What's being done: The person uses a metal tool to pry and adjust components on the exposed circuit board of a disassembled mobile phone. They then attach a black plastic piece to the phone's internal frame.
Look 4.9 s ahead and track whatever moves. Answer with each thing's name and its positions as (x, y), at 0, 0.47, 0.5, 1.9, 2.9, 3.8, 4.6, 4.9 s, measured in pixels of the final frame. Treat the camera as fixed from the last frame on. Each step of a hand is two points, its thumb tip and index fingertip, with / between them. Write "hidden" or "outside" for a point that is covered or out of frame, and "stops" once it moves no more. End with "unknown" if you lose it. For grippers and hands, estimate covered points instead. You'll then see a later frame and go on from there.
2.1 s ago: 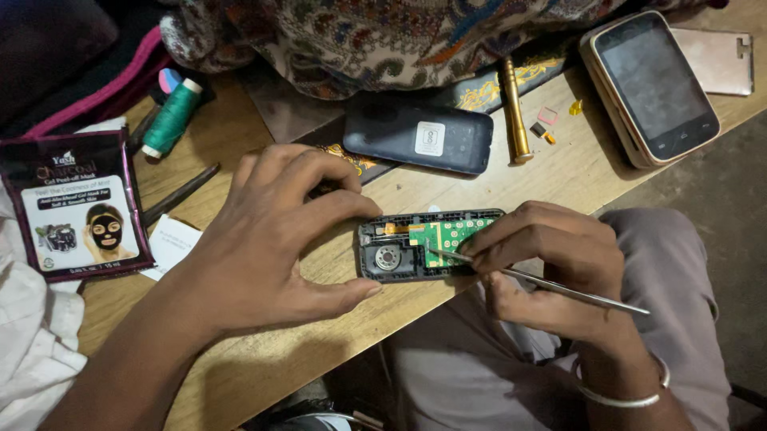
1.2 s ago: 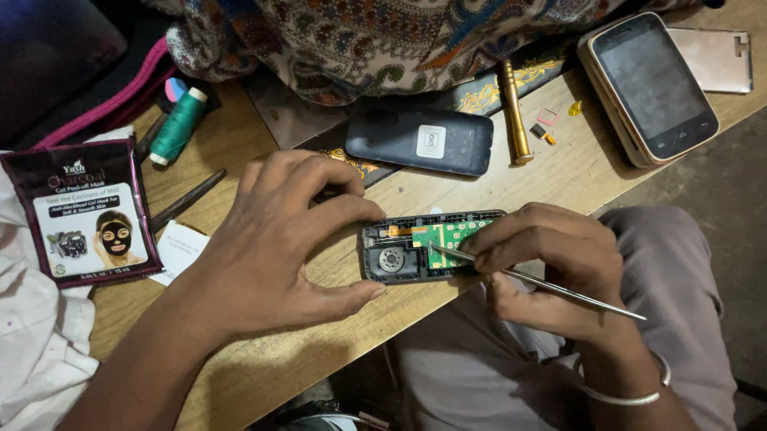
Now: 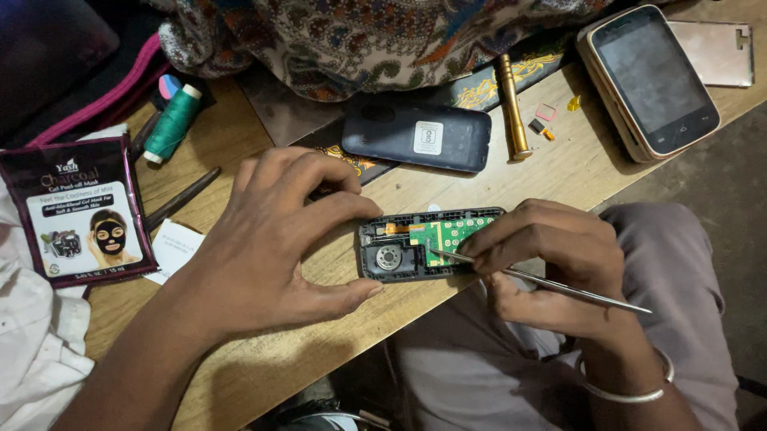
metal tweezers: (542, 281) (541, 282) (541, 281) (538, 280) (532, 279) (529, 278) stops
right hand: (483, 277)/(492, 270) (482, 274)/(491, 268) (481, 276)/(491, 269) (479, 275)/(495, 266) (478, 272)/(489, 263) (475, 269)/(485, 256) stops

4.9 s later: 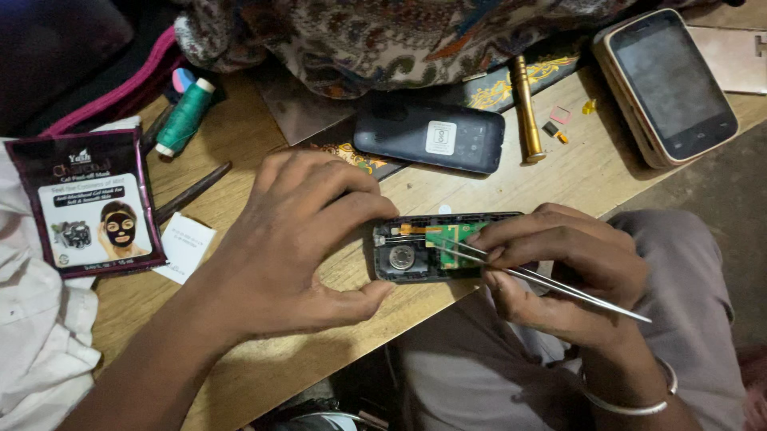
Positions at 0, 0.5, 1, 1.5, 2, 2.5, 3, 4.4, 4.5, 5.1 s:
disassembled phone with green circuit board: (447, 248) (440, 286) (436, 301) (438, 304) (438, 304) (438, 302) (439, 302) (440, 294) stops
metal tweezers: (543, 279) (526, 305) (524, 321) (535, 301) (531, 297) (551, 290) (539, 293) (522, 357) (524, 357) (517, 361)
left hand: (385, 293)/(387, 217) (369, 311)/(399, 233) (364, 327)/(405, 246) (367, 330)/(410, 251) (365, 330)/(411, 253) (365, 327)/(409, 245) (366, 326)/(407, 246) (370, 324)/(395, 245) stops
right hand: (487, 276)/(501, 256) (468, 302)/(478, 280) (477, 321)/(485, 303) (481, 305)/(479, 276) (470, 295)/(476, 266) (495, 295)/(500, 284) (480, 297)/(482, 275) (462, 344)/(470, 308) (457, 347)/(473, 310) (459, 337)/(472, 308)

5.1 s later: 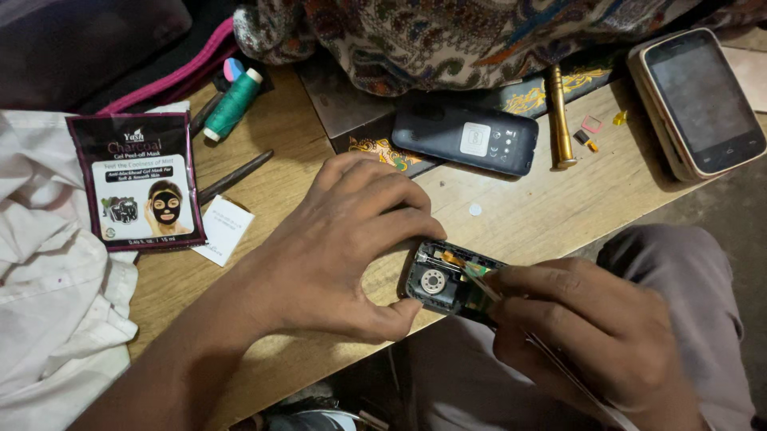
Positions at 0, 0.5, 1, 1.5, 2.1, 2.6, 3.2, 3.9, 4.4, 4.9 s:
disassembled phone with green circuit board: (475, 290) (472, 289) (471, 285) (476, 278) (474, 279) (472, 277) (475, 277) (482, 275) (456, 301) (460, 278)
metal tweezers: (552, 358) (571, 349) (573, 338) (575, 310) (560, 304) (571, 317) (561, 332) (588, 320) (548, 338) (553, 344)
left hand: (400, 313)/(427, 242) (404, 310)/(425, 241) (414, 305)/(443, 230) (426, 304)/(439, 270) (431, 302)/(447, 236) (430, 300)/(447, 248) (433, 301)/(441, 231) (433, 297)/(469, 248) (413, 264)/(462, 244) (461, 286)/(475, 215)
right hand: (493, 333)/(508, 305) (491, 318)/(522, 302) (499, 307)/(525, 295) (515, 292)/(526, 267) (499, 287)/(515, 268) (506, 297)/(521, 280) (501, 304)/(520, 293) (516, 299)/(533, 285) (485, 314)/(499, 299) (507, 314)/(518, 300)

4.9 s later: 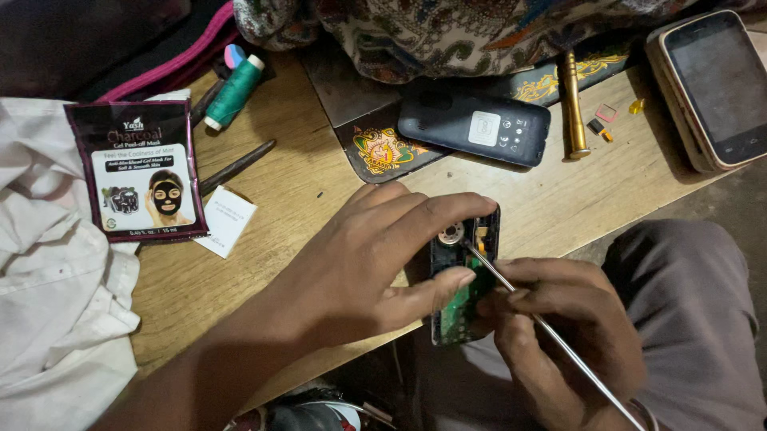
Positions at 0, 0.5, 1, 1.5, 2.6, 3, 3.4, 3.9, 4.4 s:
disassembled phone with green circuit board: (465, 273) (463, 270) (457, 264) (454, 266) (429, 276) stops
metal tweezers: (561, 342) (602, 343) (622, 283) (593, 298) (596, 258) (602, 255) (607, 258) (597, 255) (601, 236)
left hand: (466, 280)/(482, 207) (464, 282)/(468, 252) (457, 274)/(463, 251) (458, 275)/(470, 231) (424, 291)/(459, 271) (407, 304)/(468, 282) (404, 305)/(464, 286) (407, 298)/(461, 283) (406, 286)/(462, 285)
right hand: (514, 310)/(525, 296) (529, 304)/(557, 292) (577, 262)/(591, 250) (538, 282)/(562, 268) (539, 257)/(559, 239) (531, 256)/(557, 240) (524, 257)/(547, 235) (526, 255)/(546, 236) (534, 242)/(546, 235)

